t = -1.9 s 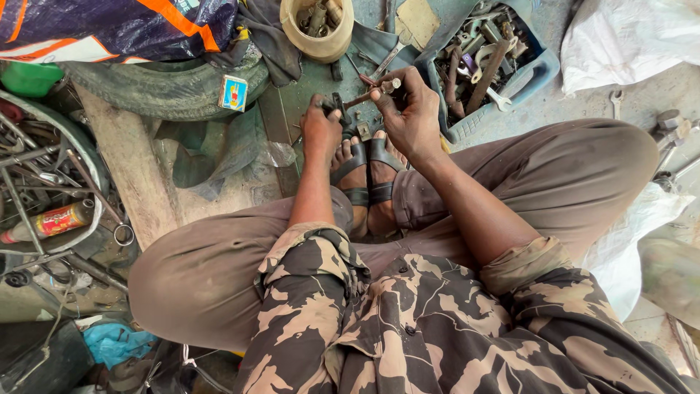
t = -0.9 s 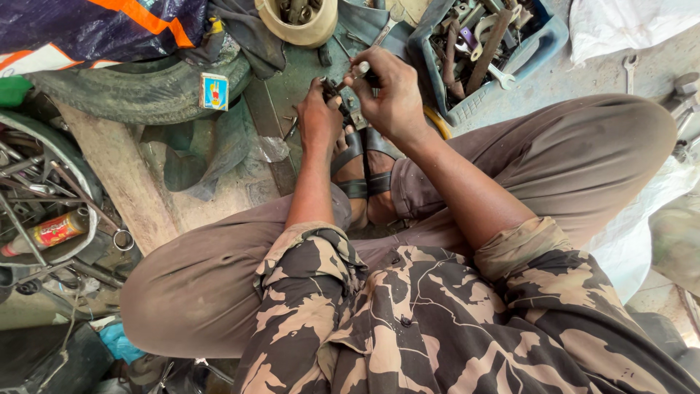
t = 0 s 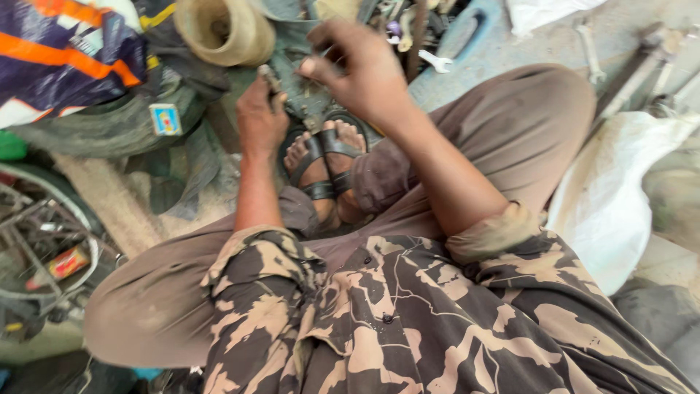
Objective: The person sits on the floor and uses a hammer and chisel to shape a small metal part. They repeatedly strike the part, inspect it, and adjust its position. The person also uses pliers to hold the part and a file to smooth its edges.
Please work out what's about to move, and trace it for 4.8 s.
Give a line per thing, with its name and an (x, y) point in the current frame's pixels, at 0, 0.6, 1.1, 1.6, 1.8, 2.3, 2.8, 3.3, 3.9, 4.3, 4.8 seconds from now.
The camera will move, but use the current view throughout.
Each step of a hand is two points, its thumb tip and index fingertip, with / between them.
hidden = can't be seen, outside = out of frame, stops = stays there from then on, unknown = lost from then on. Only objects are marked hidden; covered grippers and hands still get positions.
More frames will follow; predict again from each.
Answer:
metal punch rod (chisel): (270, 82) (266, 83) (268, 90) (266, 83) (264, 74) (267, 72) (274, 80) (262, 73) (256, 63) (255, 58) (257, 53)
metal-handled lump hammer: (623, 79) (623, 79) (623, 79) (651, 119) (640, 103) (633, 153) (221, 173) (176, 195) (354, 149) (373, 157) (352, 144)
left hand: (279, 95)/(274, 83) (284, 94)/(278, 85) (284, 99)/(279, 90) (279, 95)/(270, 87) (267, 82)/(264, 67) (272, 84)/(263, 65) (274, 88)/(269, 69) (264, 92)/(256, 61) (265, 80)/(256, 58) (267, 71)/(247, 43) (273, 70)/(269, 63)
right hand: (309, 67)/(321, 39) (544, 161)/(552, 166) (540, 148)/(553, 150) (572, 147)/(590, 150) (596, 122)/(600, 135) (667, 79)/(650, 105) (328, 171)/(305, 111) (322, 183)/(307, 121) (369, 156)/(371, 99) (367, 156)/(370, 110) (362, 161)/(354, 134)

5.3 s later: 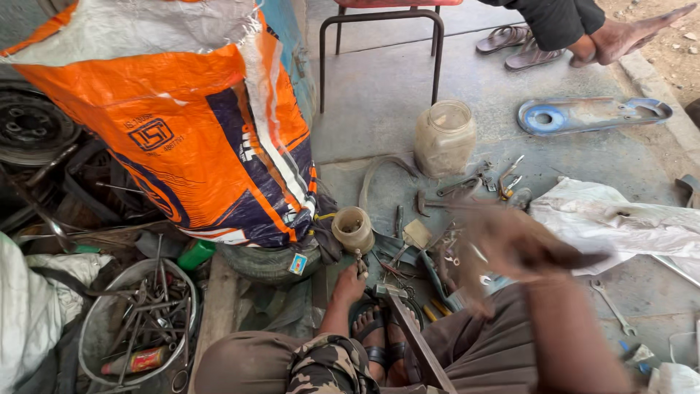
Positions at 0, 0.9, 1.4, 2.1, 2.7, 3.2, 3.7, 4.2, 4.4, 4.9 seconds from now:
metal punch rod (chisel): (360, 265) (358, 265) (361, 268) (364, 270) (365, 265) (355, 267) (356, 274) (353, 276) (350, 258) (340, 268)
metal-handled lump hammer: (416, 337) (416, 337) (416, 337) (416, 337) (422, 335) (425, 308) (368, 261) (367, 266) (380, 267) (393, 257)
left hand: (366, 273)/(363, 266) (366, 275)/(363, 270) (367, 277)/(364, 271) (365, 279)/(363, 271) (366, 273)/(364, 262) (352, 280)/(352, 264) (353, 282)/(352, 265) (350, 286)/(351, 268) (357, 289)/(354, 282) (349, 278)/(344, 267)
right hand: (440, 255)/(475, 159) (464, 165)/(538, 109) (458, 180)/(539, 92) (477, 227)/(485, 152) (400, 314)/(422, 294) (410, 308)/(413, 283) (375, 281)/(357, 246) (377, 284)/(362, 259) (389, 289)/(377, 263) (395, 277)/(390, 243)

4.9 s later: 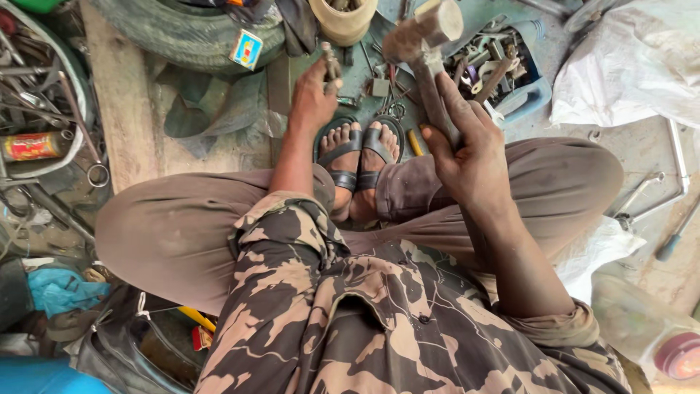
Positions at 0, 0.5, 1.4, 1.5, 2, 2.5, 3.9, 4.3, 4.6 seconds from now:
metal punch rod (chisel): (329, 63) (336, 78) (338, 86) (346, 82) (353, 92) (350, 90) (364, 95) (347, 76) (343, 77)
metal-handled lump hammer: (440, 98) (401, 82) (388, 91) (390, 54) (392, 77) (376, 94) (458, 77) (419, 126) (472, 196)
black metal lever and bracket part: (343, 101) (351, 100) hidden hidden hidden hidden hidden hidden (360, 104)
left hand: (340, 82)/(335, 63) (344, 82)/(335, 64) (347, 92)/(339, 74) (346, 83)/(335, 60) (353, 91)/(346, 75) (354, 93)/(351, 81) (361, 100)/(359, 82) (346, 90)/(343, 60) (352, 88)/(346, 68)
right hand: (427, 131)/(444, 73) (402, 116)/(406, 55) (401, 120)/(390, 62) (400, 98)/(402, 25) (404, 115)/(395, 51) (397, 130)/(376, 73) (394, 141)/(378, 92) (418, 157)/(418, 97) (457, 206)/(479, 155)

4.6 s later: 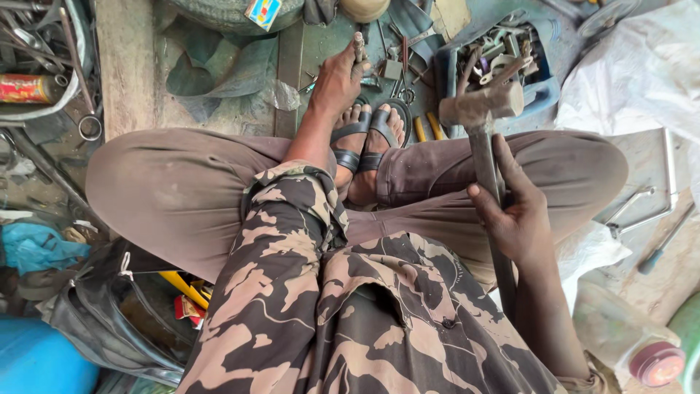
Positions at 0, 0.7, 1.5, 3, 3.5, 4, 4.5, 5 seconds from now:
metal punch rod (chisel): (359, 49) (358, 77) (364, 68) (335, 43) (318, 86) stops
metal-handled lump hammer: (489, 181) (501, 173) (429, 69) (508, 175) (492, 273) (507, 283) (538, 303) (515, 332)
black metal lever and bracket part: (370, 81) (363, 79) hidden (369, 98) (369, 98) (382, 77) (468, 97) (498, 160)
left hand: (367, 62)/(362, 40) (363, 81)/(359, 68) (352, 68)/(363, 56) (330, 60)/(340, 48) (356, 76)/(351, 72) (371, 89)/(370, 80) (468, 106)/(473, 91) (475, 174)/(468, 169)
right hand: (472, 190)/(500, 139) (474, 184)/(501, 137) (425, 100)/(440, 35) (487, 193)/(530, 128) (471, 283)/(488, 261) (485, 281)/(497, 259) (513, 292)/(522, 269) (524, 288)/(542, 272)

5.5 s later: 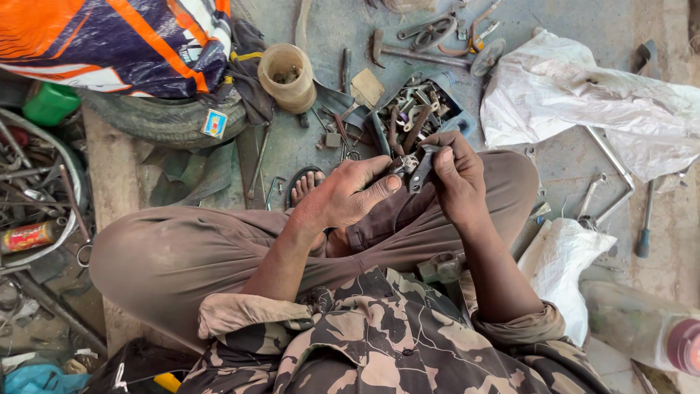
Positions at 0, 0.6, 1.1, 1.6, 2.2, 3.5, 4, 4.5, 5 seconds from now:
black metal lever and bracket part: (416, 165) (404, 155) (396, 153) (399, 151) (402, 133) (402, 164) (406, 148) (400, 149) (395, 130)
left hand: (401, 180)/(388, 182) (404, 170)/(397, 154) (403, 159)/(392, 150) (413, 161)/(399, 152) (416, 140)/(408, 127) (378, 172)/(384, 151) (404, 167)/(399, 141) (367, 132)/(381, 147) (408, 173)/(382, 120)
right hand: (446, 147)/(424, 145) (432, 128)/(424, 134) (410, 139)/(411, 137) (418, 115)/(406, 142) (427, 125)/(406, 127) (406, 167)/(426, 150) (406, 163)/(438, 118) (411, 149)/(422, 127) (421, 140)/(415, 121)

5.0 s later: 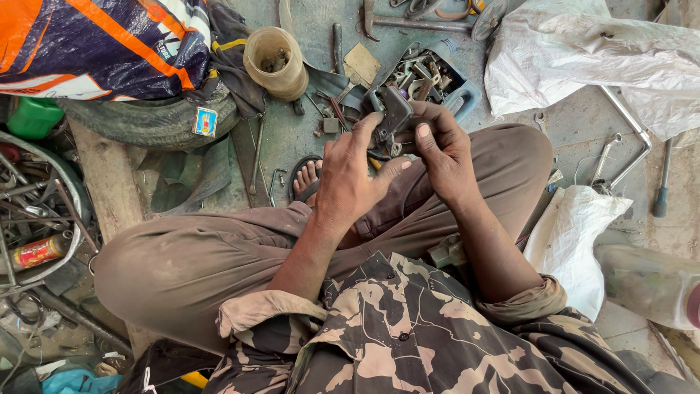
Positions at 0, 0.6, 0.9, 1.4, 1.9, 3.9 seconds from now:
black metal lever and bracket part: (392, 118) (379, 127) (365, 163) (353, 168) (355, 169) hidden
left hand: (409, 165)/(375, 111) (378, 137)/(352, 120) (364, 125)/(371, 135) (316, 113)/(349, 142) (311, 117)/(351, 150) (381, 183)/(358, 135)
right hand: (419, 128)/(412, 107) (385, 147)/(382, 133) (376, 161)/(374, 142) (388, 157)/(368, 179) (387, 163)/(373, 185) (432, 159)/(413, 181)

